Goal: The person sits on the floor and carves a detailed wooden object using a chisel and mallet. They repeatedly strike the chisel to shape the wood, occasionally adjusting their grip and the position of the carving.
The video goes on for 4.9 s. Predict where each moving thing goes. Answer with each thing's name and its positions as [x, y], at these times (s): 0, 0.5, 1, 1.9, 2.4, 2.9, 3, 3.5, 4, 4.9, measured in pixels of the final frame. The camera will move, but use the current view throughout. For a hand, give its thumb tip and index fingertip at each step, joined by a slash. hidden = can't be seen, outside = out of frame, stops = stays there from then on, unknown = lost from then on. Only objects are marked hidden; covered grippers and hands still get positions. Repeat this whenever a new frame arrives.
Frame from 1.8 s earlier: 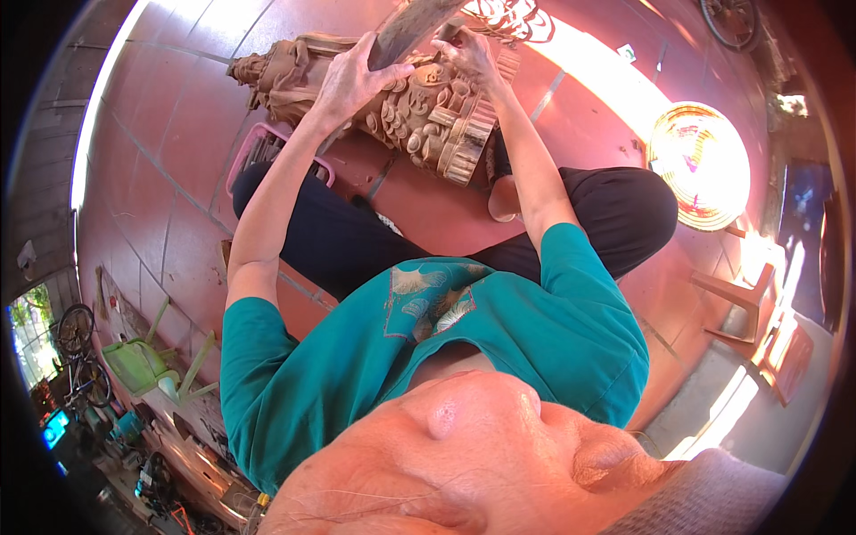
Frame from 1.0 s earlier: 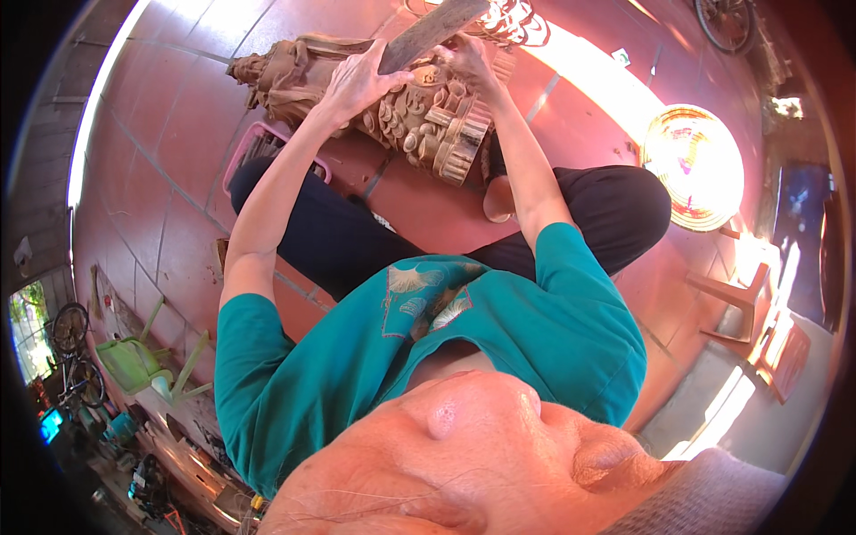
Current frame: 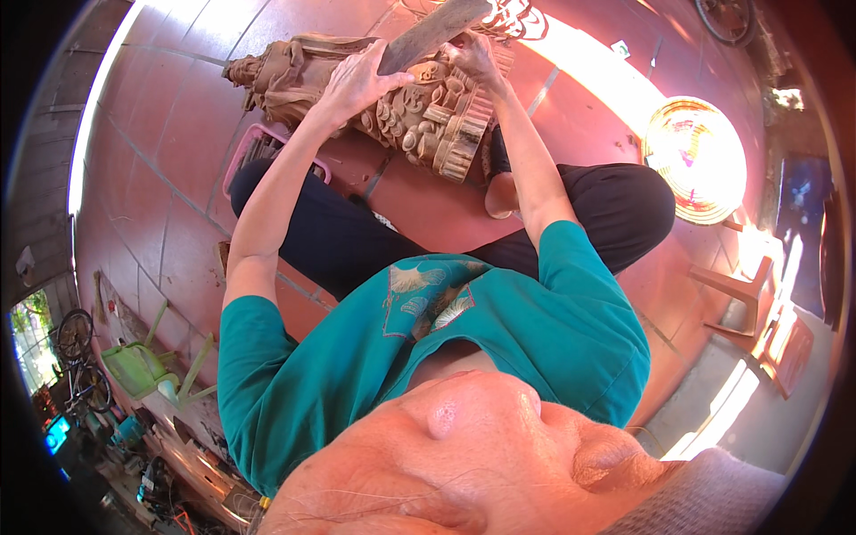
long wooden mallet stick: [401, 49] [402, 46] [399, 48] [413, 49] [410, 48] [421, 46] [421, 47] [399, 45] [406, 43] [417, 49]
wood-handled carving chisel: [457, 41] [464, 33] [470, 34] [472, 40] [477, 35] [471, 39] [472, 41] [474, 28] [472, 33] [470, 45]
left hand: [411, 73]/[383, 48] [416, 71]/[385, 49] [414, 73]/[380, 57] [424, 75]/[392, 50] [422, 73]/[391, 50] [433, 72]/[406, 40] [432, 71]/[405, 40] [415, 69]/[379, 51] [427, 65]/[395, 34] [428, 72]/[399, 41]
right hand: [436, 43]/[438, 31] [445, 39]/[448, 33] [453, 40]/[454, 34] [449, 43]/[453, 37] [457, 39]/[458, 36] [452, 42]/[454, 34] [450, 42]/[454, 34] [458, 37]/[460, 32] [454, 44]/[453, 36] [447, 48]/[448, 40]

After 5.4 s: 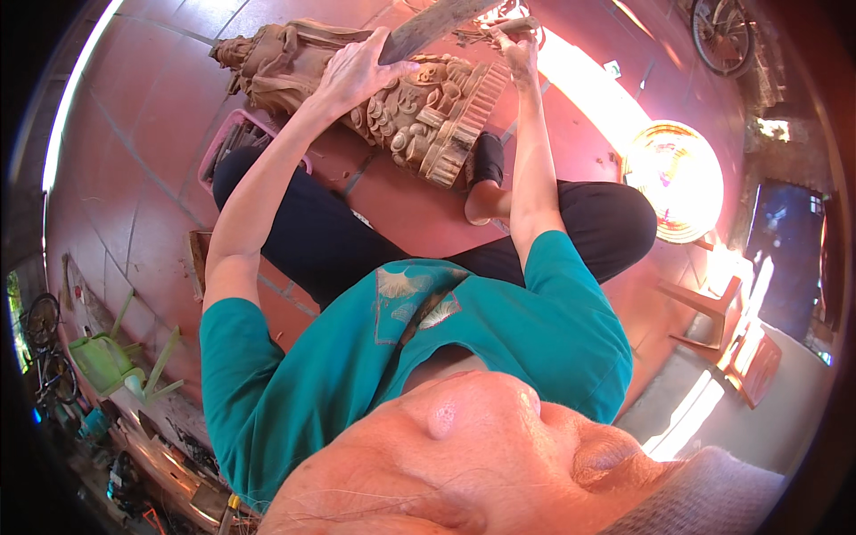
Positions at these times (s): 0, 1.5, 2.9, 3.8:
long wooden mallet stick: [400, 44] [416, 35] [330, 80] [341, 101]
wood-handled carving chisel: [508, 27] [463, 32] [470, 8] [450, 31]
left hand: [420, 68]/[382, 42] [438, 56]/[410, 30] [346, 17]/[347, 28] [363, 58]/[369, 70]
right hand: [490, 28]/[491, 23] [448, 41]/[453, 33] outside [440, 44]/[441, 38]

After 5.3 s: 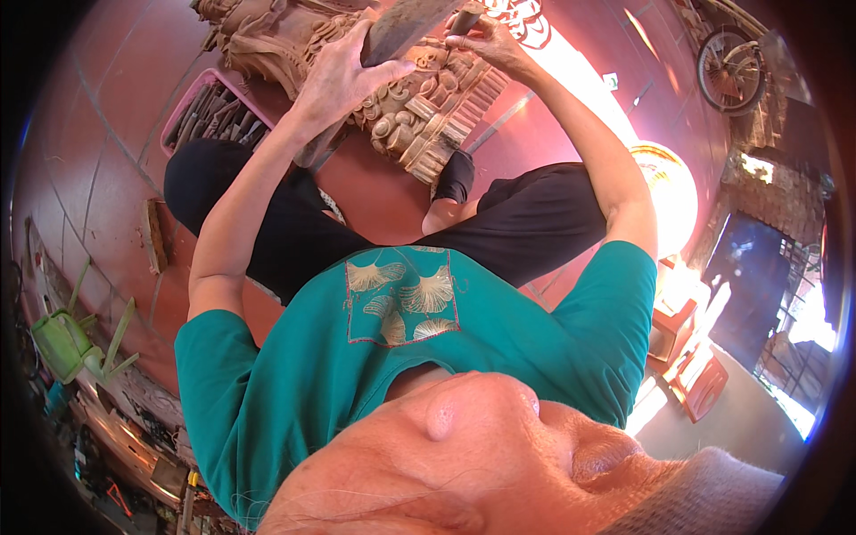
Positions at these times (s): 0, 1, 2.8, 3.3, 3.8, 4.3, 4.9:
long wooden mallet stick: [374, 51] [392, 48] [336, 80] [344, 86] [365, 84] [367, 82] [383, 79]
wood-handled carving chisel: [460, 25] [451, 34] [412, 34] [398, 43] [402, 39] [451, 14] [473, 22]
left hand: [412, 66]/[386, 31] [419, 70]/[388, 31] [382, 48]/[370, 45] [368, 76]/[360, 84] [380, 83]/[372, 91] [389, 80]/[380, 89] [404, 82]/[393, 92]
right hand: [447, 40]/[446, 30] [434, 50]/[434, 31] [420, 51]/[410, 28] [414, 48]/[399, 36] [412, 46]/[397, 29] [447, 19]/[443, 2] [455, 35]/[464, 5]

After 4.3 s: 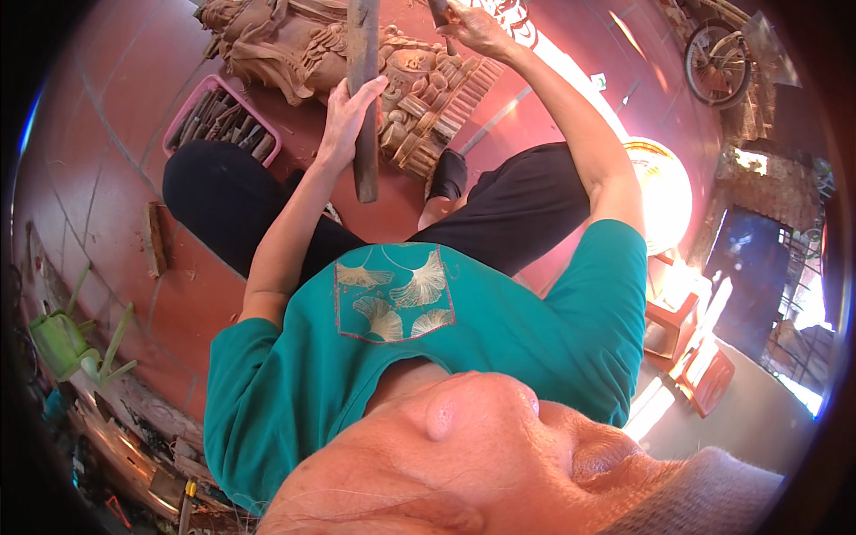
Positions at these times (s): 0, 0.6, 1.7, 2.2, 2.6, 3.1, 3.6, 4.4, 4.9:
long wooden mallet stick: [362, 80] [377, 77] [386, 40] [391, 54] [398, 54] [412, 61] [418, 63] stops
wood-handled carving chisel: [441, 19] [461, 26] [448, 26] [473, 28] [467, 31] [471, 39] stops
left hand: [383, 78]/[375, 88] [397, 79]/[387, 90] [426, 59]/[389, 28] [418, 75]/[384, 50] [425, 76]/[390, 52] [433, 85]/[403, 52] [433, 88]/[403, 58] [439, 89]/[407, 58] [443, 91]/[411, 59]
right hand: [438, 24]/[433, 8] [445, 39]/[453, 11] [438, 40]/[456, 35] [455, 40]/[456, 27] [451, 46]/[452, 33] [450, 51]/[451, 36] [453, 48]/[453, 37] [464, 52]/[465, 38] [459, 56]/[459, 44]

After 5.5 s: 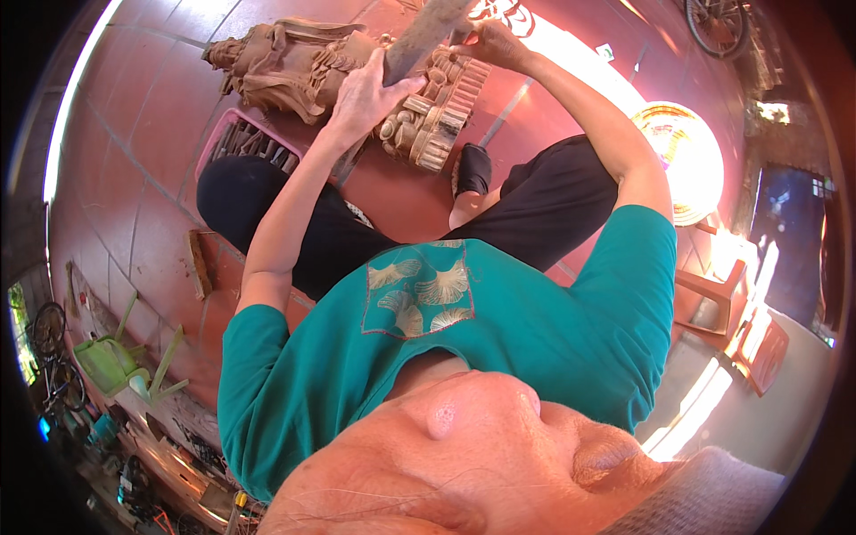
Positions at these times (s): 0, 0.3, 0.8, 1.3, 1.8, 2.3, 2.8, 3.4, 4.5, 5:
long wooden mallet stick: [399, 62] [383, 59] [378, 60] [381, 64] [387, 65] [389, 65] [381, 64] [332, 69] [353, 66] [359, 63]
wood-handled carving chisel: [460, 35] [477, 19] [485, 9] [467, 19] [474, 25] [476, 24] [471, 22] [465, 23] [438, 38] [433, 39]
left hand: [423, 81]/[389, 63] [407, 75]/[371, 59] [406, 70]/[372, 56] [411, 75]/[376, 66] [415, 78]/[382, 62] [414, 80]/[378, 61] [408, 75]/[374, 56] [359, 42]/[347, 34] [380, 60]/[350, 31] [388, 63]/[355, 24]
right hand: [454, 50]/[454, 39] [467, 30]/[467, 24] [477, 21]/[473, 15] [457, 30]/[456, 21] [464, 35]/[457, 24] [466, 38]/[458, 26] [462, 32]/[458, 25] [459, 28]/[455, 22] [434, 52]/[427, 43] [429, 55]/[422, 46]

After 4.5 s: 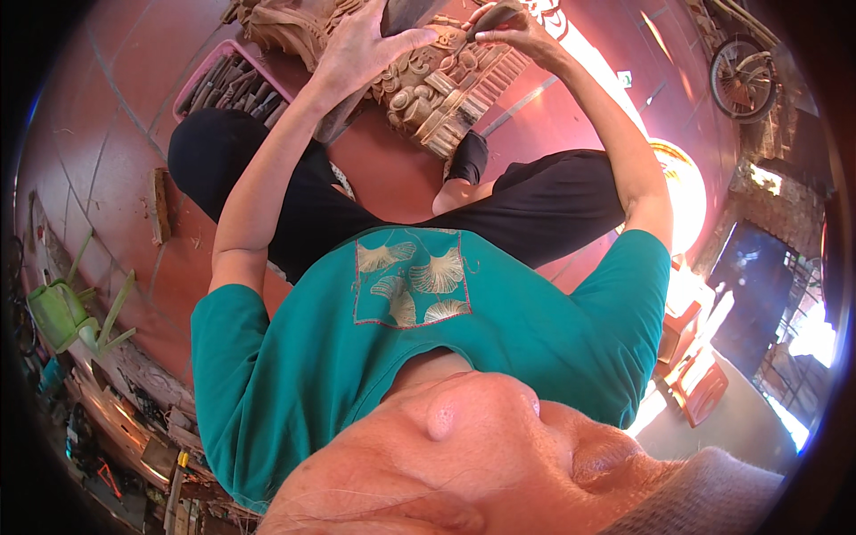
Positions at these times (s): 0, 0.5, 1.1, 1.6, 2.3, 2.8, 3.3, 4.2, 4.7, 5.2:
long wooden mallet stick: [395, 27] [403, 26] [415, 27] [418, 25] [417, 27] [414, 29] [411, 32] [397, 29] stops
wood-handled carving chisel: [487, 23] [480, 22] [479, 24] [482, 20] [474, 23] [472, 25] [468, 29] [487, 21] [474, 38] [460, 42]
left hand: [430, 30]/outside [438, 36]/outside [445, 48]/outside [451, 49]/outside [445, 53]/outside unknown
right hand: [478, 36]/[472, 24] [471, 37]/[464, 25] [466, 38]/[460, 26] [469, 38]/[466, 28] [458, 36]/[449, 20] [458, 38]/[453, 24] [459, 38]/[456, 28] [472, 39]/[472, 30] [457, 57]/[460, 47] [448, 61]/[454, 49]

